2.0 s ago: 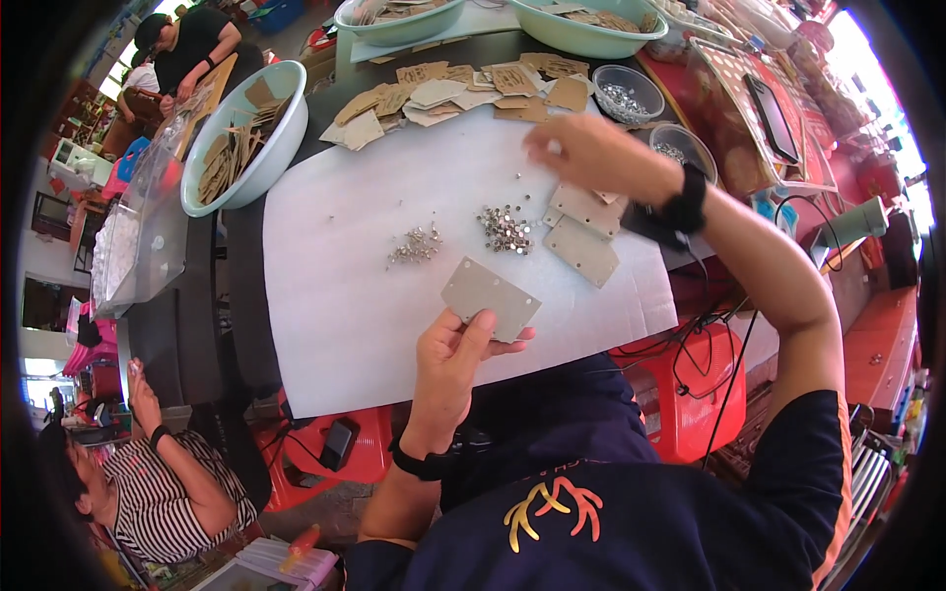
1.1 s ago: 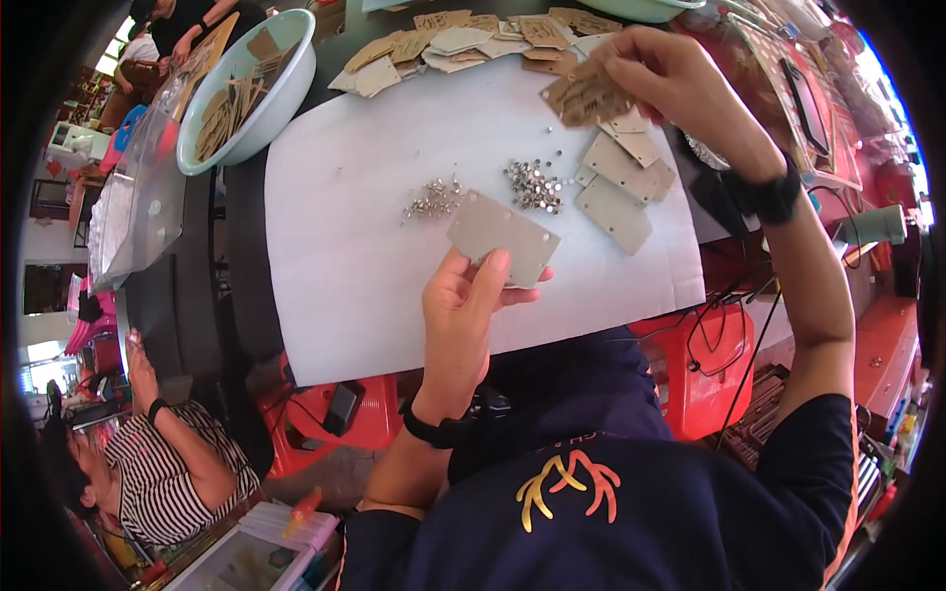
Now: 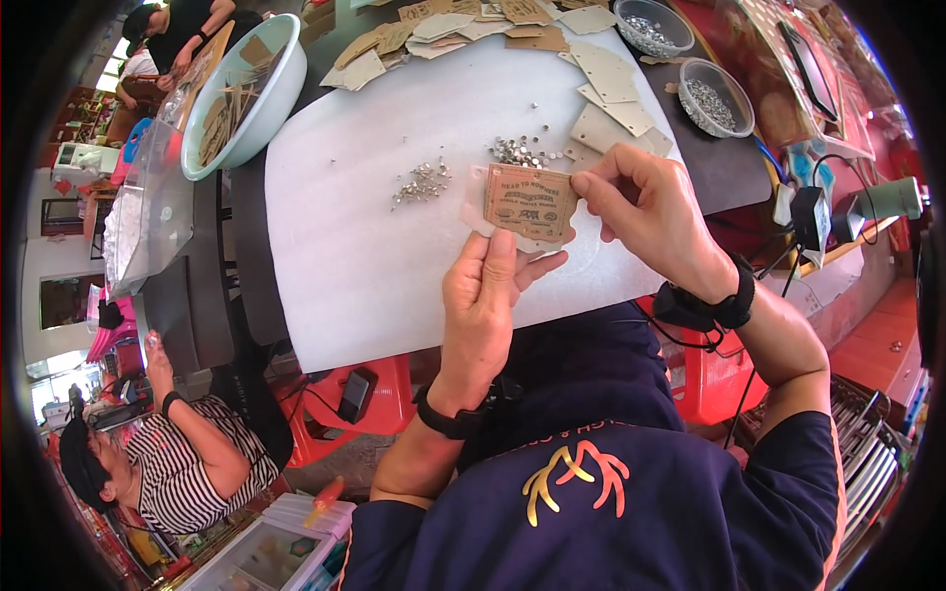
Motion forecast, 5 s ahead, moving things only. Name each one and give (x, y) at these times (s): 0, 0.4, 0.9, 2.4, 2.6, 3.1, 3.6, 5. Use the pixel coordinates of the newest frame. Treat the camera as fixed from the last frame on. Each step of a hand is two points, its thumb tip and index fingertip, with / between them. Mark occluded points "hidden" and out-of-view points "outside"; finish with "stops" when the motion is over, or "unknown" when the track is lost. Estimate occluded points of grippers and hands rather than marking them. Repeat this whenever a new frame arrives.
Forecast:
plain grey card with punched holes: (510, 210) (511, 213) (543, 256) (522, 219) (527, 221) (519, 225) (523, 224) (495, 266)
brown printed label: (529, 204) (521, 211) (540, 243) (534, 215) (540, 218) (552, 216) (540, 218) (506, 263)
left hand: (502, 230)/(536, 208) (503, 231)/(538, 209) (512, 250)/(542, 233) (495, 240)/(511, 224) (494, 237)/(521, 230) (476, 231)/(520, 219) (499, 237)/(524, 219) (465, 280)/(479, 255)
right hand: (583, 183)/(597, 197) (574, 193)/(594, 202) (547, 217)/(532, 175) (565, 196)/(559, 187) (566, 206)/(551, 190) (579, 205)/(555, 172) (566, 212)/(561, 176) (526, 251)/(521, 254)

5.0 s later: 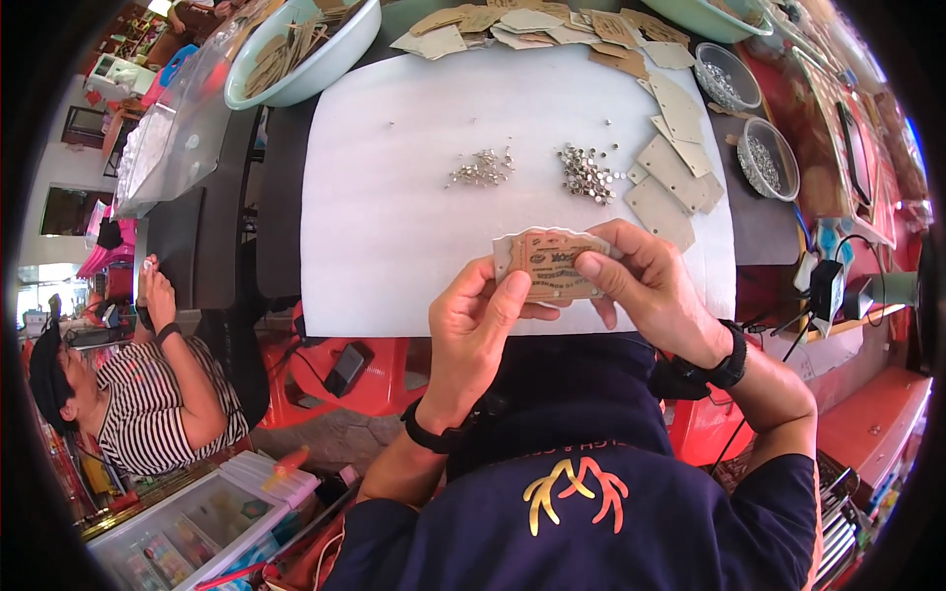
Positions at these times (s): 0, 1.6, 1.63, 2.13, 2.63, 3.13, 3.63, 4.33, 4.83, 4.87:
plain grey card with punched holes: (548, 266) (490, 275) (490, 274) (498, 265) (568, 308) (588, 308) (590, 309) (578, 272) (570, 254) (570, 255)
brown printed label: (557, 266) (497, 273) (496, 272) (514, 267) (580, 315) (600, 316) (601, 318) (589, 278) (580, 265) (580, 266)
small silver rivet post: hidden hidden hidden (496, 216) (570, 258) hidden hidden hidden hidden hidden
left hand: (519, 273)/(533, 252) (465, 280)/(481, 265) (465, 280)/(481, 265) (469, 267)/(486, 252) (553, 296)/(563, 289) (584, 300)/(585, 291) (587, 299)/(588, 292) (566, 261)/(569, 243) (556, 245)/(556, 219) (556, 245)/(555, 219)
right hand: (585, 258)/(573, 261) (486, 111)/(493, 105) (487, 111)/(494, 104) (501, 204)/(509, 211) (573, 271)/(577, 272) (605, 271)/(607, 271) (614, 280)/(614, 279) (597, 229)/(595, 248) (587, 203)/(582, 219) (588, 201)/(582, 217)

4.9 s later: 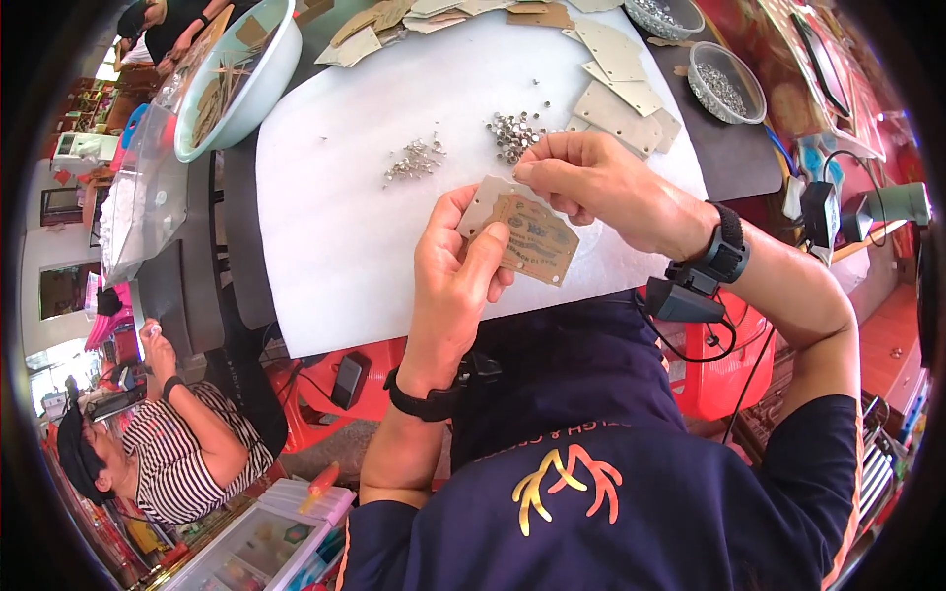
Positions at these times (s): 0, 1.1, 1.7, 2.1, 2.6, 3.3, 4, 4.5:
plain grey card with punched holes: (517, 229) (520, 256) (521, 261) (519, 261) (519, 255) (516, 237) (524, 226) (537, 248)
brown printed label: (531, 238) (531, 277) (528, 279) (526, 278) (527, 269) (531, 251) (539, 234) (550, 262)
left hand: (497, 222)/(495, 195) (515, 259)/(514, 225) (517, 261)/(515, 227) (512, 258)/(508, 225) (514, 252)/(508, 222) (516, 225)/(507, 206) (520, 222)/(516, 200) (549, 230)/(537, 198)
right hand: (523, 169)/(525, 187) (553, 215)/(555, 226) (558, 222)/(556, 231) (554, 217)/(554, 238) (554, 230)/(548, 223) (538, 206)/(532, 208) (546, 187)/(537, 197) (561, 201)/(551, 219)

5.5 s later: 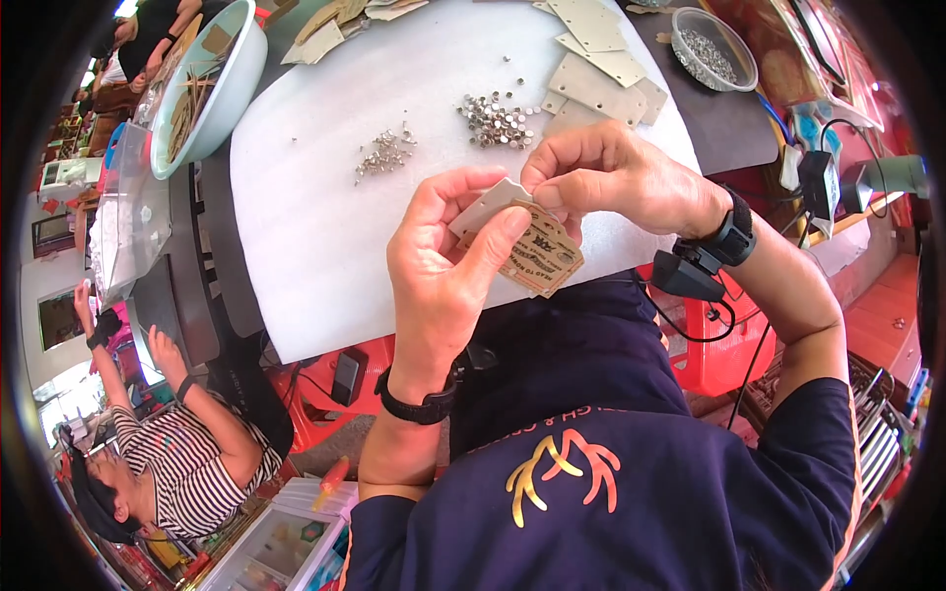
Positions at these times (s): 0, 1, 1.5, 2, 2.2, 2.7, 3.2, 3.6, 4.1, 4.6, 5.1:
plain grey card with punched holes: (513, 233) (497, 198) (497, 201) (509, 201) (513, 201) (511, 202) (516, 202) (510, 205) (518, 201) (504, 219) (460, 245)
brown printed label: (529, 248) (508, 221) (504, 223) (524, 215) (527, 216) (524, 217) (530, 217) (526, 218) (533, 209) (515, 219) (470, 246)
left hand: (517, 211)/(496, 180) (489, 210)/(433, 167) (477, 209)/(455, 180) (501, 195)/(479, 184) (502, 195)/(478, 187) (506, 195)/(478, 195) (514, 190)/(488, 192) (511, 189)/(485, 197) (518, 183)/(504, 153) (480, 194)/(483, 180) (427, 237)/(435, 218)
right hand: (541, 201)/(531, 205) (539, 160)/(530, 180) (539, 157)/(533, 170) (548, 167)/(523, 179) (546, 164)/(522, 177) (549, 174)/(529, 177) (544, 185)/(532, 174) (540, 179)/(528, 172) (539, 181)/(528, 173) (523, 182)/(513, 155) (507, 230)/(515, 226)

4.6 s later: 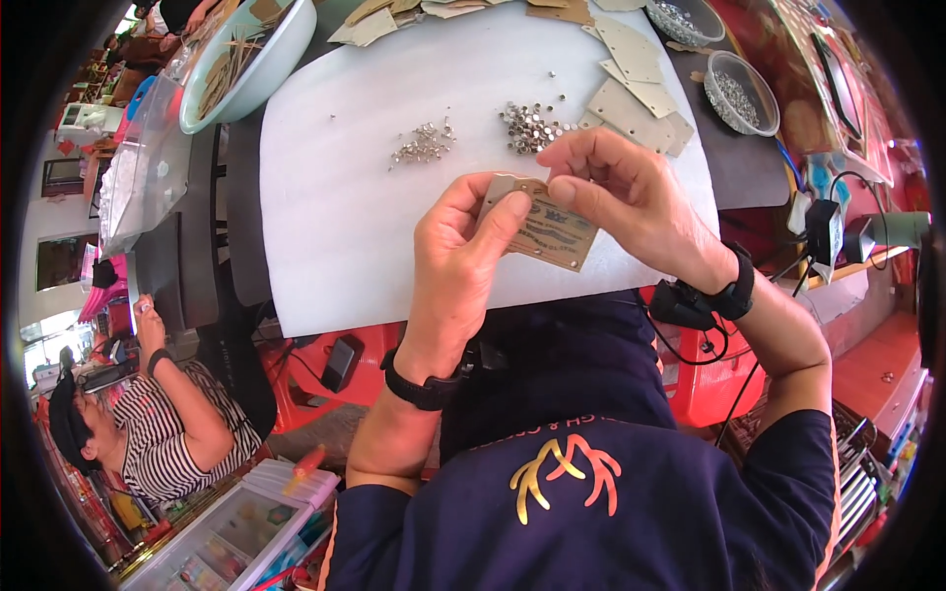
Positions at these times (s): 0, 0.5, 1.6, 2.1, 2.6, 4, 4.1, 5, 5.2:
plain grey card with punched holes: (535, 222) (489, 241) (461, 245) (467, 243) (469, 241) (472, 209) (471, 209) (480, 213) (479, 213)
brown printed label: (545, 223) (498, 242) (472, 248) (478, 246) (481, 244) (491, 211) stops
small silver rivet post: hidden (470, 217) (449, 220) (456, 217) (453, 216) hidden hidden hidden hidden
left hand: (517, 194)/(520, 182) (461, 227)/(469, 211) (440, 229)/(447, 215) (445, 227)/(452, 213) (447, 224)/(454, 210) (473, 195)/(472, 181) (473, 196)/(472, 182) (485, 204)/(485, 190) (485, 206)/(485, 189)
right hand: (559, 190)/(551, 164) (535, 233)/(542, 231) (581, 79)/(585, 81) (564, 96)/(569, 99) (569, 102)/(575, 100) (511, 207)/(519, 198) (510, 205)/(516, 196) (514, 203)/(518, 190) (515, 205)/(521, 189)

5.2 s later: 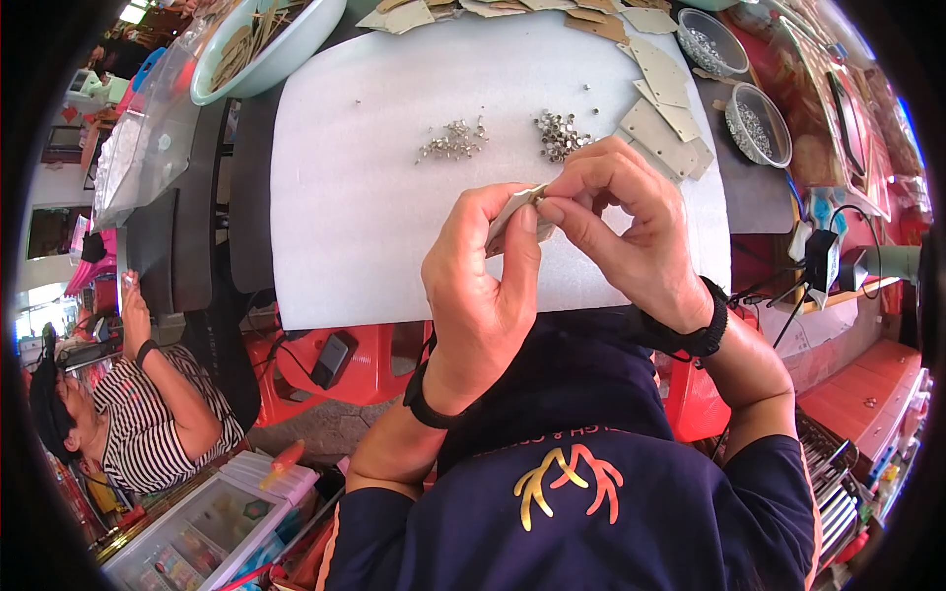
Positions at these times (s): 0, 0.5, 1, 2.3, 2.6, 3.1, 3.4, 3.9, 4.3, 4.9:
plain grey card with punched holes: (517, 217) (522, 218) (535, 212) (508, 211) (475, 223) (393, 255) (396, 254) (398, 253) (395, 249) (397, 241)
brown printed label: (532, 219) (538, 220) (546, 217) (521, 213) (486, 225) (404, 256) (407, 255) (409, 254) (407, 250) (409, 244)
round silver rivet cap: (535, 199) (541, 202) hidden (483, 172) (449, 187) (375, 222) (379, 222) (384, 221) (379, 215) (377, 212)
small silver rivet post: hidden hidden hidden hidden hidden hidden hidden hidden (424, 150) (493, 169)
left hand: (527, 210)/(528, 194) (531, 214)/(533, 193) (534, 212)/(530, 198) (466, 191)/(474, 170) (469, 226)/(479, 187) (390, 252)/(398, 224) (395, 255)/(399, 223) (399, 256)/(405, 224) (394, 246)/(406, 215) (392, 240)/(397, 207)
right hand: (553, 212)/(562, 197) (559, 216)/(562, 194) (564, 210)/(561, 181) (568, 200)/(560, 233) (533, 218)/(532, 247) (510, 129)/(515, 121) (458, 114)/(465, 114) (423, 153)/(431, 150) (440, 146)/(439, 138) (511, 132)/(507, 133)

